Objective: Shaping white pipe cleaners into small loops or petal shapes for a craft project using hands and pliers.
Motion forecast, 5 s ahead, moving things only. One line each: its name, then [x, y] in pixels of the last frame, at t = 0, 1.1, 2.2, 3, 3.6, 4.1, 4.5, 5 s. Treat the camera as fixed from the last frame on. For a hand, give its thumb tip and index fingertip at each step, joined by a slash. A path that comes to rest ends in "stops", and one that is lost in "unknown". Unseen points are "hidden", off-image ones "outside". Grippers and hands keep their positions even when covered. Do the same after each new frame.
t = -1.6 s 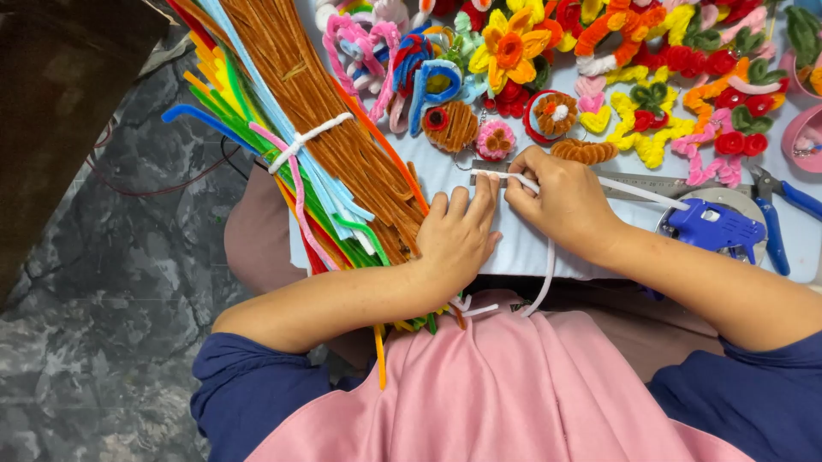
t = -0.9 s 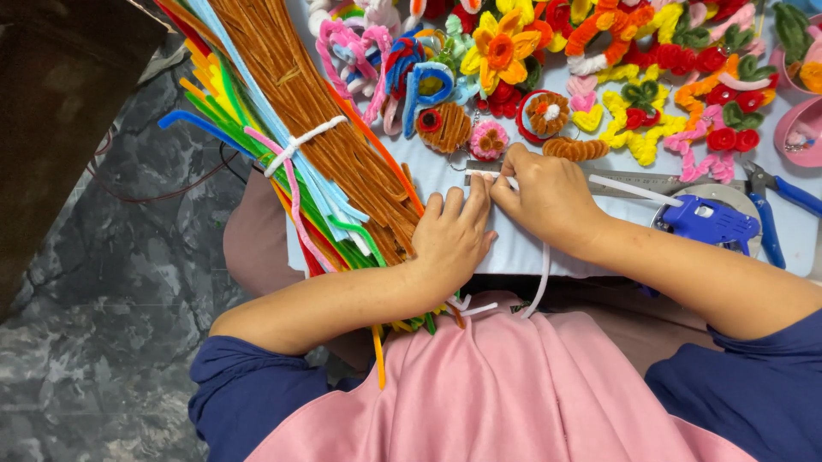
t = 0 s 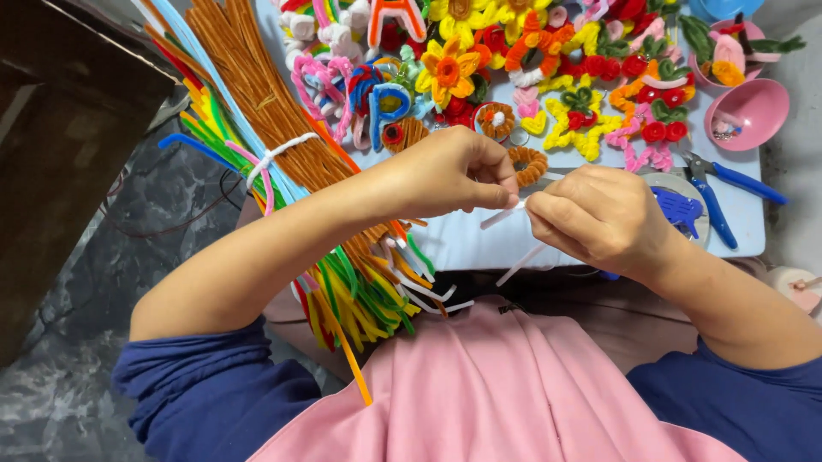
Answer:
long white pipe cleaner: [532, 252] [519, 242] [504, 238] [500, 232] [505, 231] [507, 231] [517, 227] [526, 230]
left hand: [515, 203]/[506, 203] [511, 162]/[517, 162] [507, 163]/[510, 166] [503, 161]/[507, 163] [508, 169]/[509, 167] [509, 176]/[513, 162] [509, 182]/[512, 167] [503, 192]/[507, 178]
right hand: [523, 202]/[523, 199] [518, 179]/[514, 166] [504, 186]/[498, 191] [498, 184]/[493, 186] [508, 187]/[504, 185] [508, 189]/[502, 183] [526, 189]/[521, 181] [533, 201]/[535, 199]

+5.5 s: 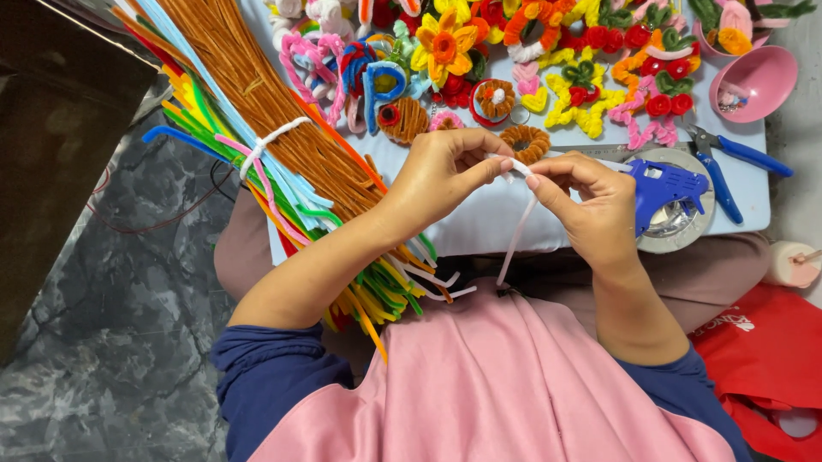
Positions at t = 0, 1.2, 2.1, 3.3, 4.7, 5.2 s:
long white pipe cleaner: [529, 208] [535, 196] [526, 177] [512, 145] [498, 151] [498, 151]
blue-handled cutting pliers: [719, 158] [719, 158] [741, 215] [468, 160] [474, 155] [790, 174]
short folded white pipe cleaner piece: hidden hidden hidden hidden [481, 101] [500, 141]
left hand: [510, 164]/[513, 154] [509, 151]/[517, 136] [489, 114]/[494, 107] [466, 109]/[467, 96] [461, 102]/[470, 89] [493, 133]/[492, 132]
right hand: [527, 176]/[528, 168] [725, 205]/[762, 143] [720, 271]/[692, 196] [460, 192]/[473, 138] [489, 188]/[473, 149] [750, 199]/[801, 161]

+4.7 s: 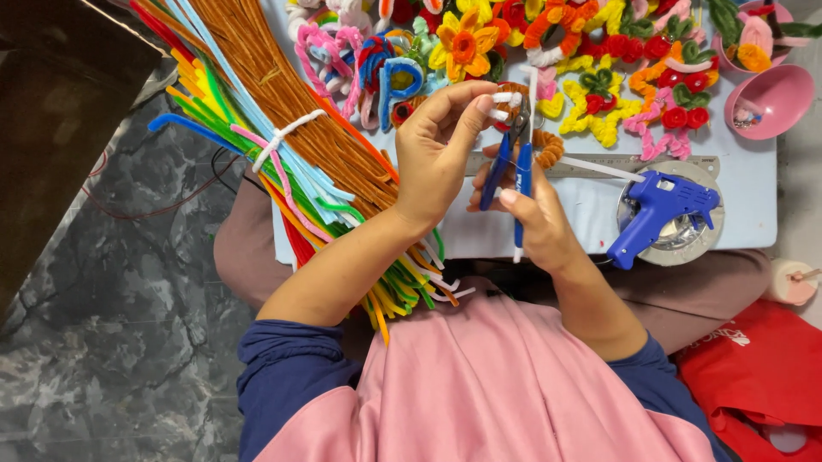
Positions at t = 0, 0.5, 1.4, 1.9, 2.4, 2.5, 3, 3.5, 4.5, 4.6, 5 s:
long white pipe cleaner: [530, 135] [530, 135] [530, 135] [636, 158] [717, 114] [720, 115] [606, 264] [645, 231] [581, 127] [573, 128] [565, 129]
blue-handled cutting pliers: [511, 157] [804, 193] [744, 180] stops
short folded white pipe cleaner piece: [506, 103] [520, 144] [510, 142] [510, 114] [545, 172] [553, 184] hidden hidden [512, 208] stops
left hand: [487, 102]/[495, 90] [513, 136]/[512, 134] [506, 133]/[508, 132] [508, 112]/[506, 112] [549, 173]/[546, 174] [555, 186]/[554, 188] [545, 178]/[547, 178] [538, 231]/[535, 230] [486, 220]/[468, 172] [482, 213]/[460, 166] [480, 209]/[455, 160]
right hand: [506, 191]/[490, 151] [760, 215]/[814, 180] [570, 179]/[560, 169] [625, 156]/[620, 140] [714, 89]/[716, 97] [715, 93]/[711, 102] [635, 184]/[603, 168] [559, 221]/[551, 226] [487, 154]/[495, 160] [480, 154]/[488, 161] [473, 157]/[477, 160]

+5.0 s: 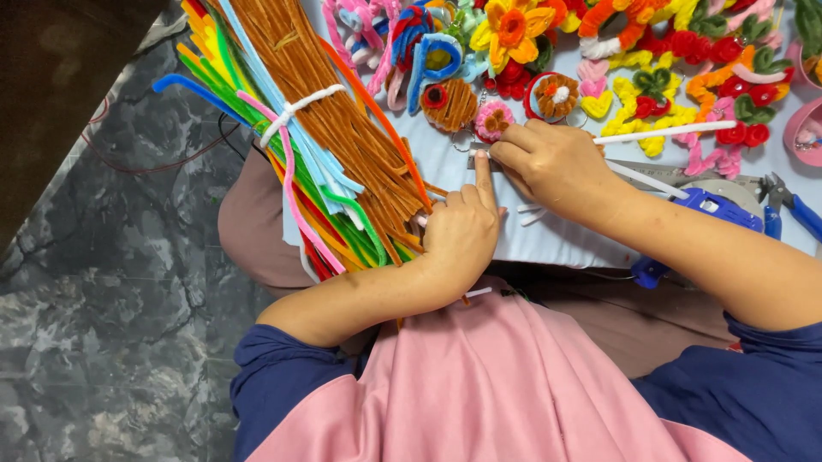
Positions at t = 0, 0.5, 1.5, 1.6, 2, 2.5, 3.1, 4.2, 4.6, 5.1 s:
long white pipe cleaner: [610, 140] [618, 131] [694, 166] [681, 159] [672, 167] [666, 174] [656, 199] [677, 230] [673, 228] [667, 229]
left hand: [498, 208]/[479, 155] [501, 208]/[480, 156] [527, 271]/[537, 228] [526, 269]/[539, 223] [521, 261]/[525, 209] [523, 259]/[522, 207] [524, 258]/[526, 209] [502, 235]/[500, 238] [539, 218]/[532, 226] [539, 228]/[550, 222]
right hand: [499, 154]/[504, 158] [520, 158]/[520, 150] [591, 192]/[584, 191] [585, 197]/[576, 194] [581, 197]/[571, 198] [560, 206]/[565, 205] [555, 206]/[558, 210] [572, 210]/[565, 204] [569, 215]/[566, 216] [569, 223]/[568, 221]

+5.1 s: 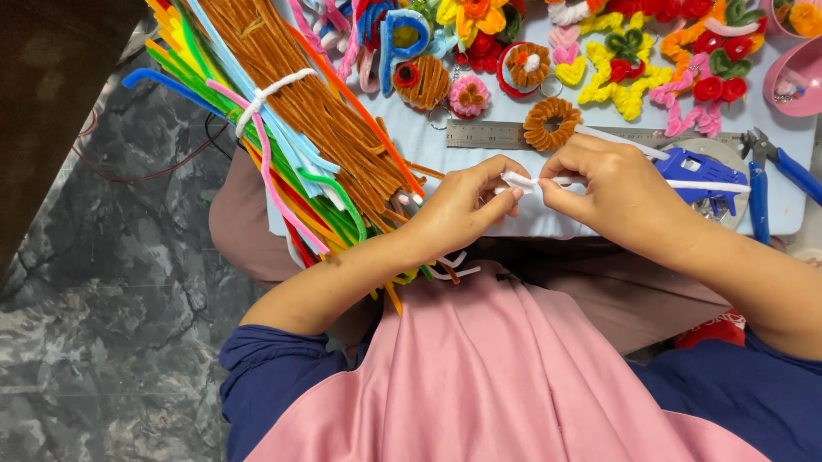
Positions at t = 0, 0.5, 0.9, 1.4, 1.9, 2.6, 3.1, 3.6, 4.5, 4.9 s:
long white pipe cleaner: [642, 184] [658, 184] [654, 183] [527, 176] [530, 178] [616, 185] [695, 241] [534, 188] [547, 226] [675, 254]
short folded white pipe cleaner piece: [518, 184] [518, 188] [517, 189] [513, 183] [518, 184] [511, 168] hidden hidden [507, 170] [507, 170]
left hand: [516, 193]/[527, 187] [523, 195]/[527, 195] [519, 189]/[522, 190] [505, 168]/[513, 178] [508, 172]/[520, 172] [505, 166]/[518, 136] [544, 202]/[536, 208] [534, 186]/[537, 178] [538, 224]/[555, 206] [524, 224]/[525, 224]
right hand: [547, 187]/[546, 186] [541, 190]/[544, 185] [537, 188]/[546, 186] [534, 184]/[529, 182] [537, 181]/[532, 181] [564, 153]/[567, 161] [555, 195]/[552, 189] [541, 198]/[539, 190] [550, 232]/[549, 242] [544, 227]/[541, 229]

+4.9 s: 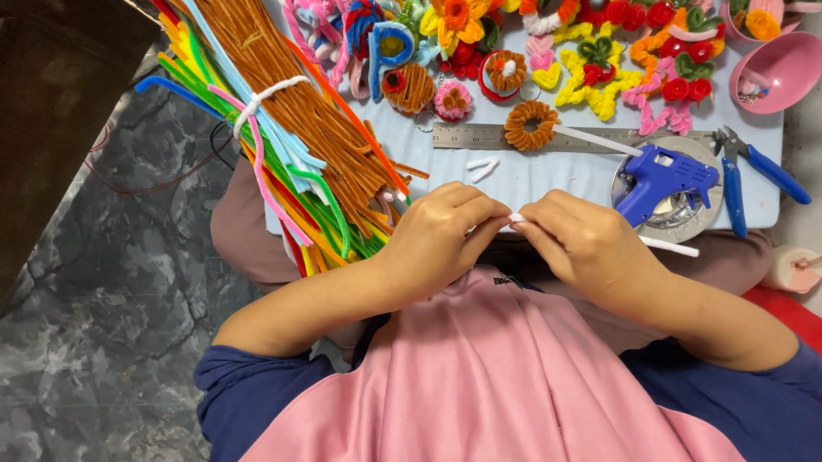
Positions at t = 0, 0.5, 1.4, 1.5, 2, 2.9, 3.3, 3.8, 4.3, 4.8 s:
long white pipe cleaner: [642, 240] [603, 247] [518, 170] [512, 161] [513, 159] [504, 188] [507, 186] [502, 177] [501, 166] [524, 199]
left hand: [503, 217]/[504, 217] [489, 245]/[486, 249] [513, 174]/[514, 166] [511, 162]/[512, 158] [494, 171]/[493, 141] [497, 189]/[499, 195] [497, 181]/[500, 188] [505, 181]/[504, 178] [506, 167]/[510, 156] [506, 190]/[520, 183]
right hand: [523, 220]/[520, 223] [505, 252]/[516, 262] [521, 180]/[512, 195] [514, 177]/[505, 182] [529, 174]/[521, 179] [509, 191]/[504, 189] [517, 197]/[511, 197] [513, 188]/[505, 187] [516, 177]/[504, 178] [519, 196]/[511, 208]

